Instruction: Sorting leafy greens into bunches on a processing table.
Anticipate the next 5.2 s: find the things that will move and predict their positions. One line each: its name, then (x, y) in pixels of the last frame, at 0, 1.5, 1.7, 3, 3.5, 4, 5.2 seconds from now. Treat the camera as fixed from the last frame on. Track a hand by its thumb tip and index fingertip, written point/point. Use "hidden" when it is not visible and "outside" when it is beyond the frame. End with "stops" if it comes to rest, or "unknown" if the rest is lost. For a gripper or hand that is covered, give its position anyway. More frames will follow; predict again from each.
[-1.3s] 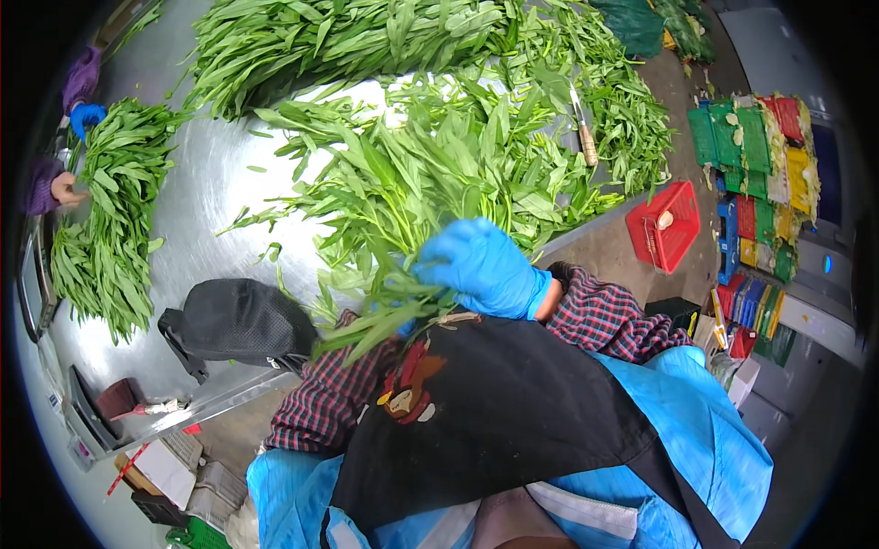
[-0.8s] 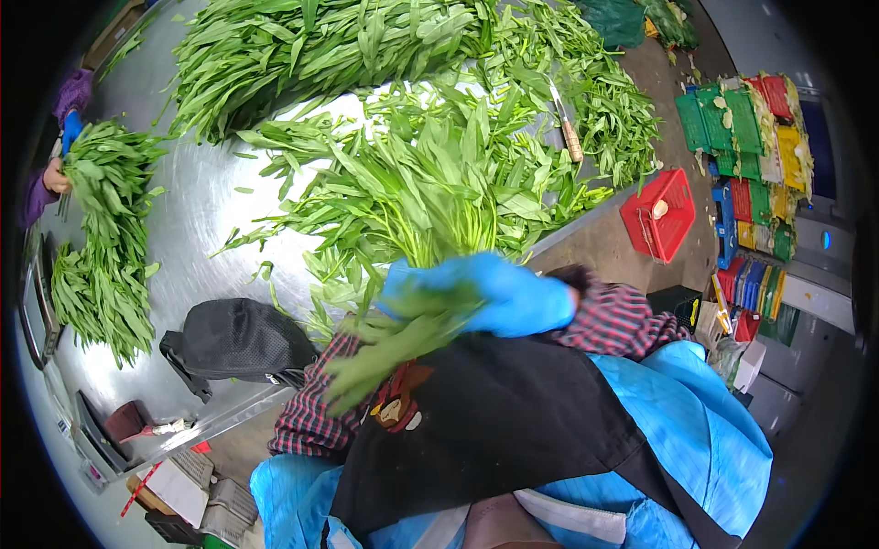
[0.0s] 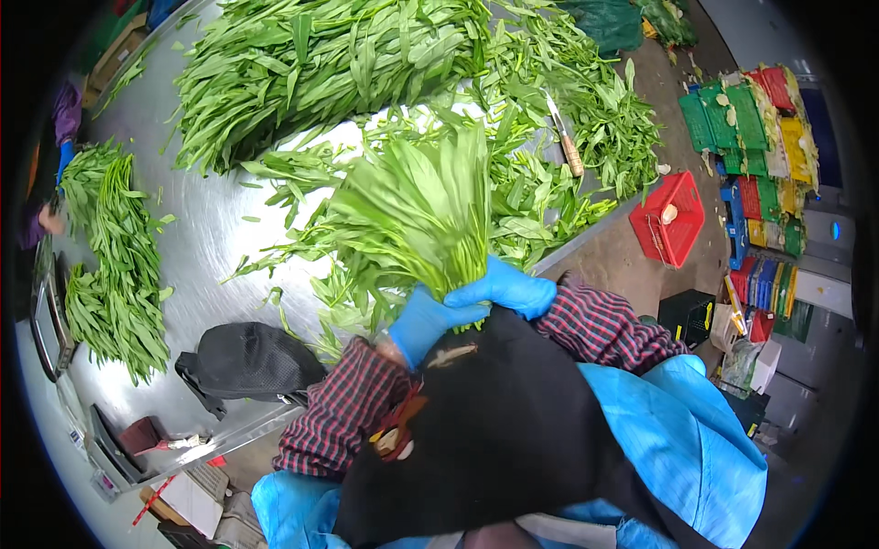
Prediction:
bunch of leafy greens: (426, 220) (469, 252) (444, 248) (437, 255) (446, 241) (432, 203) (457, 224)
wooden-handled knife: (564, 137) (564, 137) (550, 126) (431, 201) (526, 202) hidden hidden
left hand: (483, 307)/(481, 287) (472, 257)/(469, 222) (459, 237)/(454, 211) (442, 228)/(439, 212) (449, 230)/(436, 210) (442, 193)/(399, 148) (374, 243)/(364, 227)
right hand: (448, 289)/(430, 268) (545, 152)/(537, 152) (554, 147)/(558, 145) (467, 219)/(456, 203) (524, 211)/(510, 198) (454, 275)/(435, 216) (519, 206)/(463, 157)

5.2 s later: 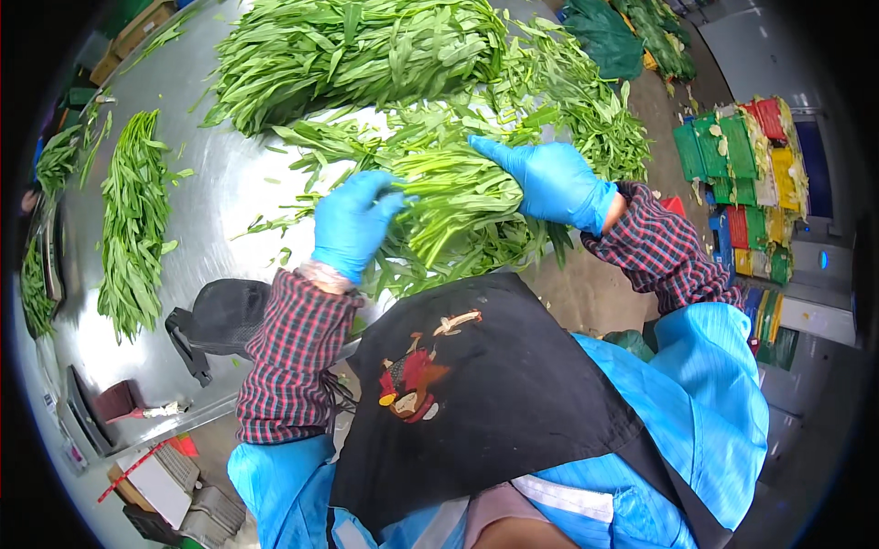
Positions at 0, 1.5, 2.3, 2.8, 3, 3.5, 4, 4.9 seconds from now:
bunch of leafy greens: (474, 192) (509, 259) (506, 271) (538, 236) (494, 236) (438, 275) (213, 218) (169, 136)
left hand: (400, 198)/(393, 183) (394, 178)/(407, 180) (404, 205)/(397, 189) (357, 198)/(356, 181) (411, 218)/(452, 165) (350, 287)/(371, 251) (176, 201)/(185, 194) (220, 180)/(240, 135)
right hand: (528, 182)/(486, 135) (547, 285)/(506, 275) (536, 304)/(487, 288) (524, 282)/(486, 267) (506, 271)/(470, 260) (439, 253)/(412, 248) (315, 204)/(309, 204) (506, 191)/(497, 170)

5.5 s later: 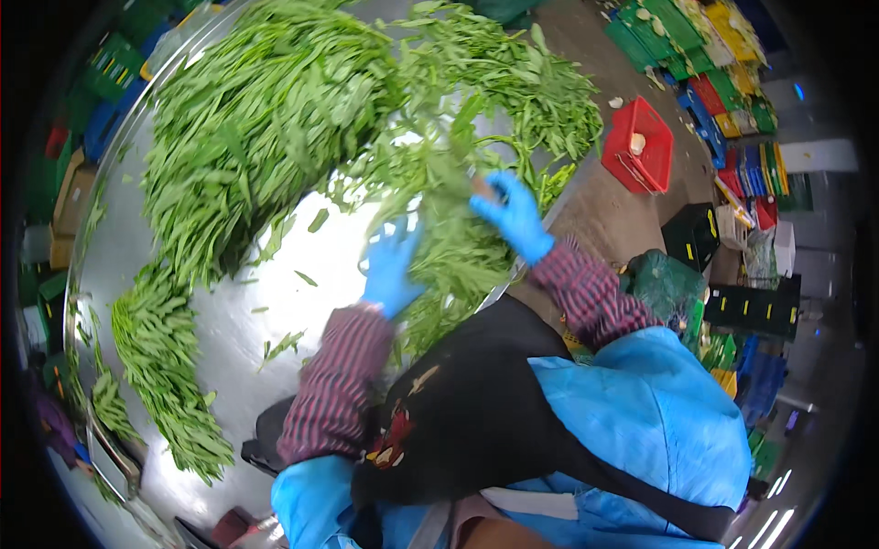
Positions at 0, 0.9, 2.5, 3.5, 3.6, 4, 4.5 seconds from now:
wooden-handled knife: (481, 187) (486, 106) (431, 273) stops
bunch of leafy greens: hidden hidden (220, 96) (205, 209) (203, 208) (226, 219) (245, 266)
pile of loose leaf trimmings: (442, 220) (460, 75) hidden (496, 94) stops
left hand: (412, 286)/(406, 229) (346, 301)/(338, 285) (339, 288)/(334, 270) (228, 169)/(239, 148) (221, 177)/(237, 151) (225, 223)/(235, 190) (265, 282)/(260, 248)
right hand: (466, 208)/(476, 193) (486, 124)/(485, 115) (262, 55)/(242, 32) (247, 164)/(199, 153) (252, 173)/(201, 158) (283, 82)/(264, 83) (247, 49)/(225, 45)

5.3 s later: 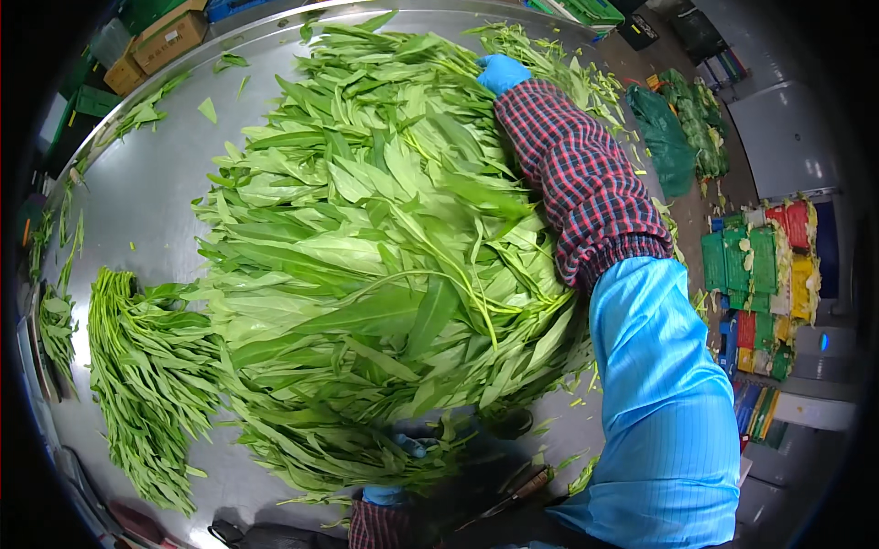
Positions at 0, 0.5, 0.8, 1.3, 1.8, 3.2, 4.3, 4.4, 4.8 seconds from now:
wooden-handled knife: (508, 497) (508, 497) (508, 497) (508, 497) (508, 497) (508, 497) (554, 435) (571, 444) (523, 497)
bunch of leafy greens: (343, 439) (348, 444) (347, 411) (401, 520) (475, 513) (494, 522) (478, 538) (477, 537) (480, 530)
handful of long-stemmed greens: (409, 60) (434, 3) (656, 205) (479, 477) hidden hidden hidden hidden hidden
left hand: (378, 466)/(395, 432) (381, 451)/(401, 425) (396, 442)/(407, 412) (443, 540)/(470, 510) (496, 535)/(504, 510) outside (490, 535)/(489, 507) (490, 531)/(489, 505) (497, 522)/(495, 500)
right hand: (471, 83)/(477, 66) outside (591, 187)/(548, 115) (512, 529)/(488, 520) (503, 528)/(489, 503) outside/(476, 532) (566, 464)/(564, 452) (567, 482)/(560, 470) (528, 512)/(520, 501)

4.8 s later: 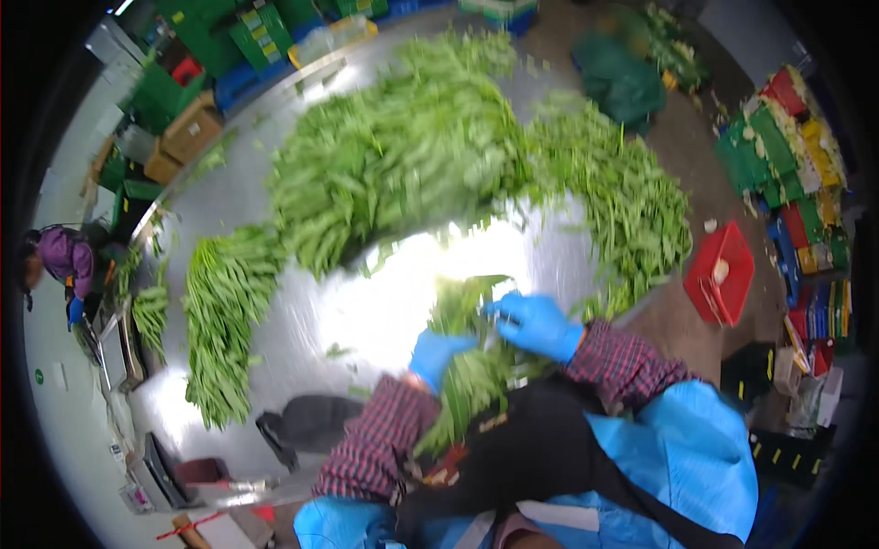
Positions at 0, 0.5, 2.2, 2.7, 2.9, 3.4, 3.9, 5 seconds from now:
wooden-handled knife: (490, 310) hidden hidden (545, 247) (545, 247) (545, 247) hidden hidden
bunch of leafy greens: (464, 357) (480, 343) (517, 293) (554, 300) (534, 311) (528, 322) (520, 326) (534, 308)
left hand: (474, 340)/(472, 324) (490, 347)/(482, 316) (458, 349)/(466, 325) (479, 336)/(469, 320) (519, 330)/(526, 298) (468, 332)/(471, 316) (468, 339)/(483, 317) (452, 336)/(456, 317)
right hand: (500, 325)/(487, 312) (500, 320)/(502, 310) (579, 282)/(573, 270) (616, 266)/(577, 254) (594, 266)/(543, 259) (594, 269)/(549, 271) (577, 265)/(533, 272) (584, 260)/(533, 263)

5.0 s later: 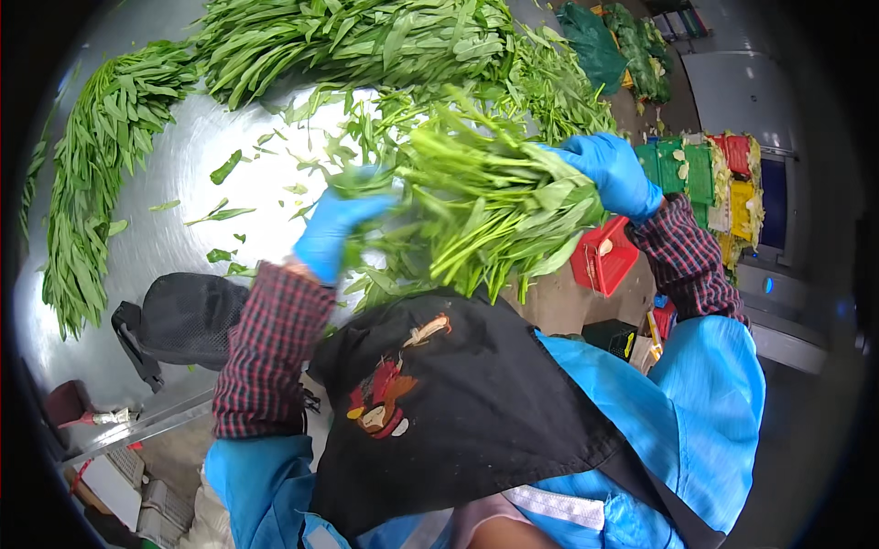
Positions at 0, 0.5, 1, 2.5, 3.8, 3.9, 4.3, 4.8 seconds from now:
bunch of leafy greens: (501, 199) (485, 204) (476, 209) (472, 198) (456, 180) (461, 171) (469, 163) (452, 156)
left hand: (400, 206)/(404, 185) (381, 213)/(385, 188) (412, 213)/(411, 182) (431, 203)/(425, 172) (398, 205)/(405, 191) (376, 201)/(385, 195) (355, 206)/(371, 202) (419, 219)/(424, 197)
right hand: (568, 169)/(524, 150) (576, 160)/(515, 167) (553, 170)/(490, 186) (537, 172)/(520, 142) (521, 159)/(509, 136) (523, 153)/(513, 130) (530, 156)/(516, 129) (517, 155)/(505, 128)

